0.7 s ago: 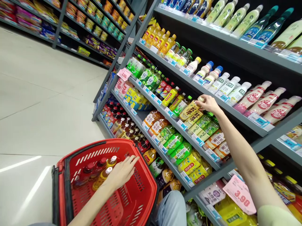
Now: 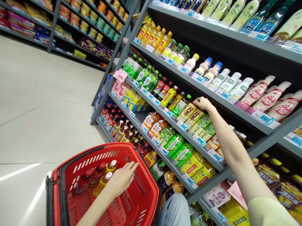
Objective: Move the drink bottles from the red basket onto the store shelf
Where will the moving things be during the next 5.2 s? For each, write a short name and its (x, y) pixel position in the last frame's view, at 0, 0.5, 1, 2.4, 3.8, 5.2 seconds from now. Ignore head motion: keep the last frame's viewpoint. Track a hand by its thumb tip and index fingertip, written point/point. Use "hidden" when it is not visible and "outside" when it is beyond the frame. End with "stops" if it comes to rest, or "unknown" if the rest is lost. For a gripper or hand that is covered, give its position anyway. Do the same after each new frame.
left hand: (131, 173)/(138, 164) (132, 173)/(140, 166) (131, 174)/(139, 166) (132, 175)/(139, 166) (132, 173)/(139, 166) (122, 209)/(118, 205)

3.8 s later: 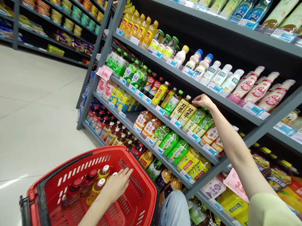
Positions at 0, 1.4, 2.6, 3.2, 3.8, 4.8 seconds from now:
red iced tea bottle: (72, 193) (72, 193) (57, 207) (75, 219) (95, 225) outside
left hand: (125, 179)/(133, 170) (116, 218)/(112, 214) (80, 204)/(88, 193) (126, 211)/(124, 206) (141, 178)/(136, 178) (138, 168)/(138, 175)
right hand: (191, 102)/(192, 102) (151, 190)/(146, 188) outside outside/(117, 203) outside outside/(129, 213)

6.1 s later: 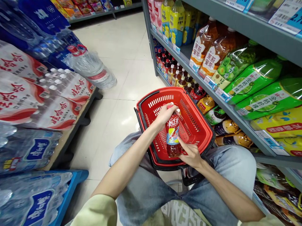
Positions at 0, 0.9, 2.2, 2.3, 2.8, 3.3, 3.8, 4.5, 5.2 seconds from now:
red iced tea bottle: (173, 134) (174, 136) (178, 132) (179, 131) (180, 132) (178, 131) (177, 132) (176, 134) (180, 135)
left hand: (178, 108)/(178, 111) (180, 110)/(179, 111) (179, 105)/(178, 107) (179, 105)/(178, 106) (178, 105)/(174, 104) (176, 108)/(175, 107) (177, 109)/(174, 107) (178, 109)/(175, 108) (179, 107)/(177, 105)
right hand: (180, 150)/(179, 137) (176, 155)/(178, 139) (186, 141)/(177, 144) (188, 138)/(177, 143) (190, 135)/(176, 143) (186, 135)/(178, 139) (183, 138)/(178, 140) (179, 145)/(178, 135) (190, 137)/(175, 148)

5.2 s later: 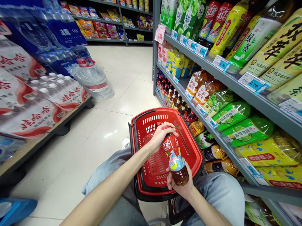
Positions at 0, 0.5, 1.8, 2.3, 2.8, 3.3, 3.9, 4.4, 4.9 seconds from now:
red iced tea bottle: (175, 158) (173, 157) (168, 155) (167, 154) (170, 166) (171, 165) (173, 169) (171, 167) (171, 172)
left hand: (177, 130)/(175, 127) (173, 129)/(173, 127) (171, 127)/(170, 125) (171, 129)/(169, 127) (176, 131)/(174, 130) (174, 137)/(173, 135) (178, 138)/(178, 137) (178, 137)/(177, 136) (183, 141)/(180, 140)
right hand: (183, 160)/(167, 172) (181, 158)/(167, 168) (176, 163)/(172, 158) (168, 175)/(173, 158) (176, 172)/(166, 173) (166, 176)/(173, 163) (172, 173)/(170, 167) (166, 175)/(174, 161) (167, 177)/(169, 163)

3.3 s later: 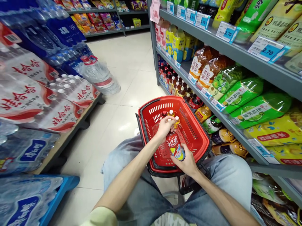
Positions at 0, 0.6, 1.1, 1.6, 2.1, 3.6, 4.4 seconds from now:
red iced tea bottle: (176, 147) (177, 149) (175, 148) (175, 152) (176, 151) (183, 149) (163, 133)
left hand: (177, 122)/(175, 120) (181, 122)/(181, 121) (180, 122)/(180, 120) (184, 124)/(182, 123) (182, 119)/(181, 119) (182, 118)/(184, 117) (170, 112)/(174, 115)
right hand: (172, 156)/(178, 145) (177, 154)/(176, 149) (172, 155)/(179, 143) (173, 157)/(174, 145) (182, 148)/(172, 150) (189, 140)/(173, 148) (165, 141)/(166, 129)

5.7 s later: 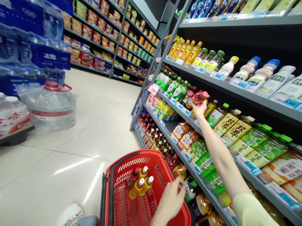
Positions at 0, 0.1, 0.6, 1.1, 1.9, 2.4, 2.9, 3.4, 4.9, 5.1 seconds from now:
red iced tea bottle: (198, 100) (195, 98) (190, 96) (188, 95) stops
red iced tea bottle: (133, 178) (133, 178) (133, 178) (133, 178) (133, 178) (133, 178) (134, 183) (153, 218) (154, 219) outside
left hand: (184, 188)/(188, 190) (184, 189)/(187, 190) (188, 203)/(191, 200) unknown
right hand: (191, 102)/(199, 100) (189, 101)/(195, 99) (185, 100)/(189, 100) (184, 104)/(188, 100) (180, 109)/(180, 106) (141, 174)/(141, 167) (133, 184)/(131, 183) (162, 215)/(163, 195) outside outside

